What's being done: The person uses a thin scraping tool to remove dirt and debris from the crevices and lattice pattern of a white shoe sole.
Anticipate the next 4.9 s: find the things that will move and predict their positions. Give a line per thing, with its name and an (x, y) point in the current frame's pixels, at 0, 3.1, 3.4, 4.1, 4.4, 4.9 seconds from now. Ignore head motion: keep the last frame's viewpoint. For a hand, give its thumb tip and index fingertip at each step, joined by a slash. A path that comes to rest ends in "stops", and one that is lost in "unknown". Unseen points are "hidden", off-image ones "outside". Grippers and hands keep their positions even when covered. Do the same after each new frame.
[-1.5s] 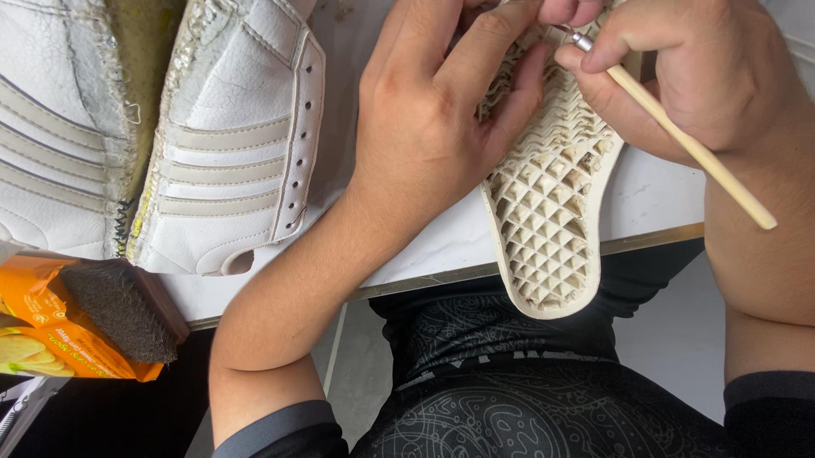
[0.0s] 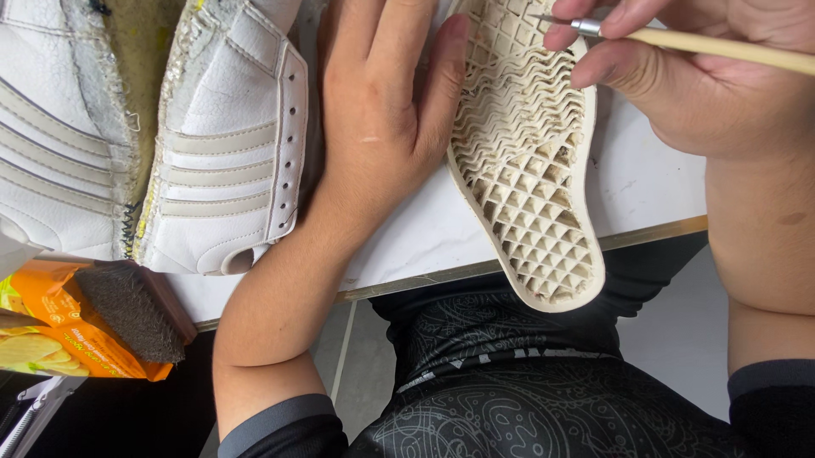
cream rubber shoe sole: (525, 134) (557, 156) (540, 184) (500, 200) (502, 189) (500, 186)
thin wooden-handled scraping tool: (688, 43) hidden hidden (603, 163) (596, 152) (588, 163)
left hand: (448, 40)/outside (495, 33)/(500, 19) (475, 71)/(472, 53) (421, 81)/(385, 56) (427, 79)/(385, 75) (426, 77)/(379, 77)

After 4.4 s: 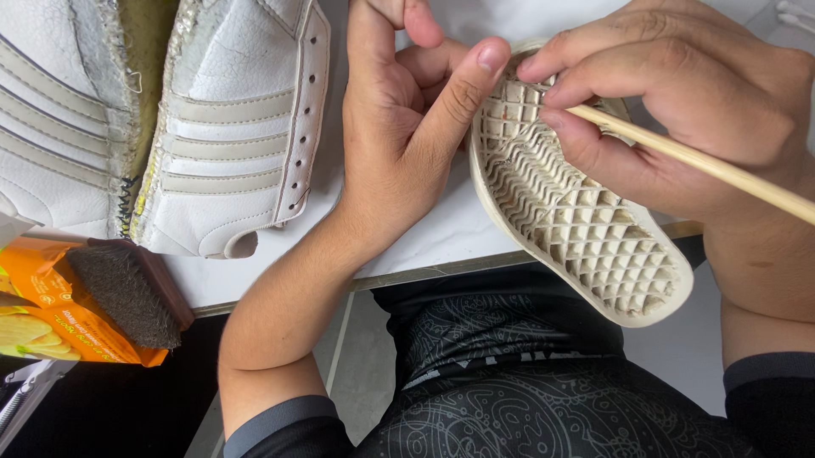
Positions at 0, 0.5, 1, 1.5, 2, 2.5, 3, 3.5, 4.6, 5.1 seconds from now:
cream rubber shoe sole: (563, 188) (562, 185) (563, 183) (565, 182) (566, 187) (566, 189) (568, 183) (585, 187) (578, 106) (581, 82)
thin wooden-handled scraping tool: (681, 153) (668, 164) (673, 148) (676, 143) (645, 195) (604, 202) (668, 148) (645, 138) hidden hidden
left hand: (485, 57)/(435, 49) (485, 54)/(427, 51) (487, 50)/(429, 52) (488, 48)/(425, 50) (486, 52)/(428, 53) (489, 48)/(426, 51) (492, 49)/(434, 45) (516, 69)/(507, 37) (469, 289)/(474, 253) (505, 243)/(491, 190)
right hand: (546, 104)/(567, 86) (537, 114)/(554, 92) (550, 96)/(559, 86) (552, 94)/(562, 90) (528, 102)/(558, 110) (506, 95)/(542, 109) (543, 90)/(558, 82) (576, 71)/(582, 75) unknown

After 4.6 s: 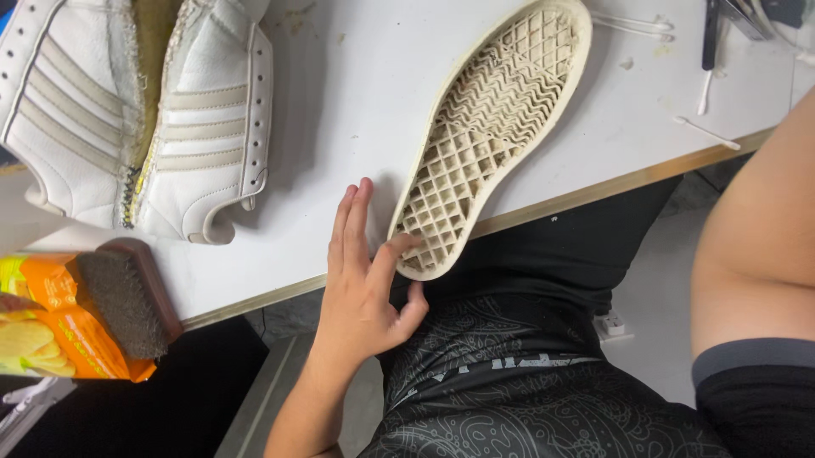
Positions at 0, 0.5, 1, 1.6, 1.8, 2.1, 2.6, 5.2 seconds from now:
cream rubber shoe sole: (488, 130) (485, 111) (568, 25) outside stops
cream rubber shoe sole with dark mark: hidden hidden outside (717, 101) (498, 147) (412, 119) (377, 108) (411, 103)
thin wooden-handled scraping tool: hidden hidden hidden (729, 262) (618, 252) (496, 218) (495, 206) hidden
left hand: (422, 284)/(416, 243) (450, 242)/(415, 183) (506, 170)/(472, 99) (591, 93)/(615, 42) (523, 353)/(523, 377) outside (551, 439)/(580, 445) outside

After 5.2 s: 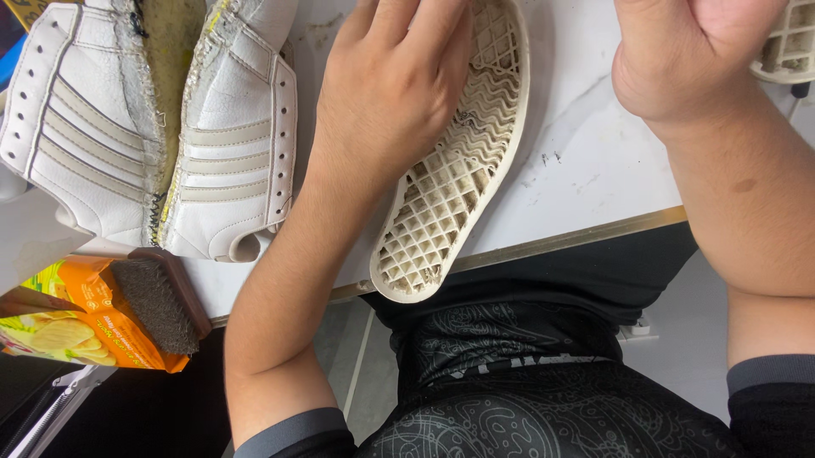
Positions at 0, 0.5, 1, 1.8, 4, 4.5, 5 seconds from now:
cream rubber shoe sole with dark mark: (461, 153) (453, 153) (442, 146) (402, 102) (490, 169) (481, 133) (499, 141)
thin wooden-handled scraping tool: hidden hidden hidden (565, 14) hidden hidden (523, 17)
left hand: (446, 30)/(456, 2) (394, 32)/(385, 23) (392, 32)/(407, 18) (349, 147)/(355, 70) (469, 148)/(458, 122) (443, 106)/(396, 80) (446, 82)/(422, 15)

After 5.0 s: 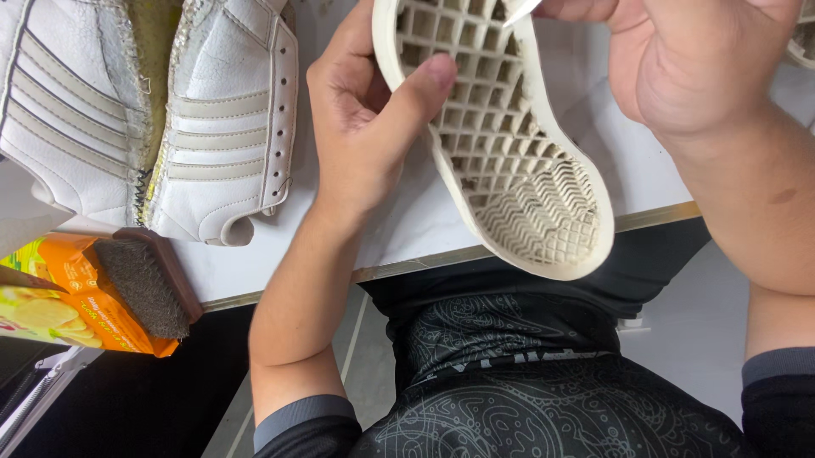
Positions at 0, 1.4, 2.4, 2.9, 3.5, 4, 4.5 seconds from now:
cream rubber shoe sole with dark mark: (497, 142) (428, 119) (416, 106) (407, 104) (404, 103) (439, 123) (447, 126)
thin wooden-handled scraping tool: (525, 10) (568, 78) (434, 179) (426, 180) (415, 208) (609, 109) (660, 122)
left hand: (443, 80)/(418, 7) (294, 35)/(423, 20) (288, 35)/(409, 15) (292, 32)/(402, 19) (294, 34)/(412, 36) (271, 40)/(338, 30) (289, 47)/(335, 43)
right hand: (590, 28)/(606, 6) (467, 88)/(478, 67) (437, 200)/(448, 167) (445, 172)/(447, 157) (413, 172)/(408, 151) (591, 100)/(582, 106) (661, 108)/(643, 104)

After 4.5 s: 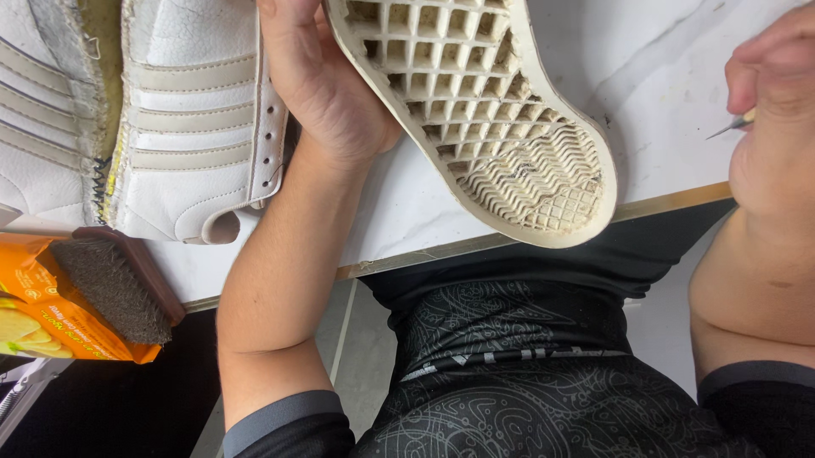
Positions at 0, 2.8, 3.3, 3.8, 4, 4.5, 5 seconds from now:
cream rubber shoe sole with dark mark: (478, 108) (519, 128) (514, 131) (515, 128) (515, 127) (509, 126) (504, 128)
thin wooden-handled scraping tool: (744, 120) (636, 192) (578, 177) (705, 210) (691, 196) (656, 196) (640, 200)
left hand: outside (473, 29)/(467, 55) (470, 27)/(459, 51) unknown
right hand: (752, 104)/(722, 96) (638, 211)/(641, 184) (592, 201)/(583, 168) (647, 206)/(645, 169) (642, 193)/(639, 161) (575, 141)/(603, 142) (563, 130)/(584, 141)

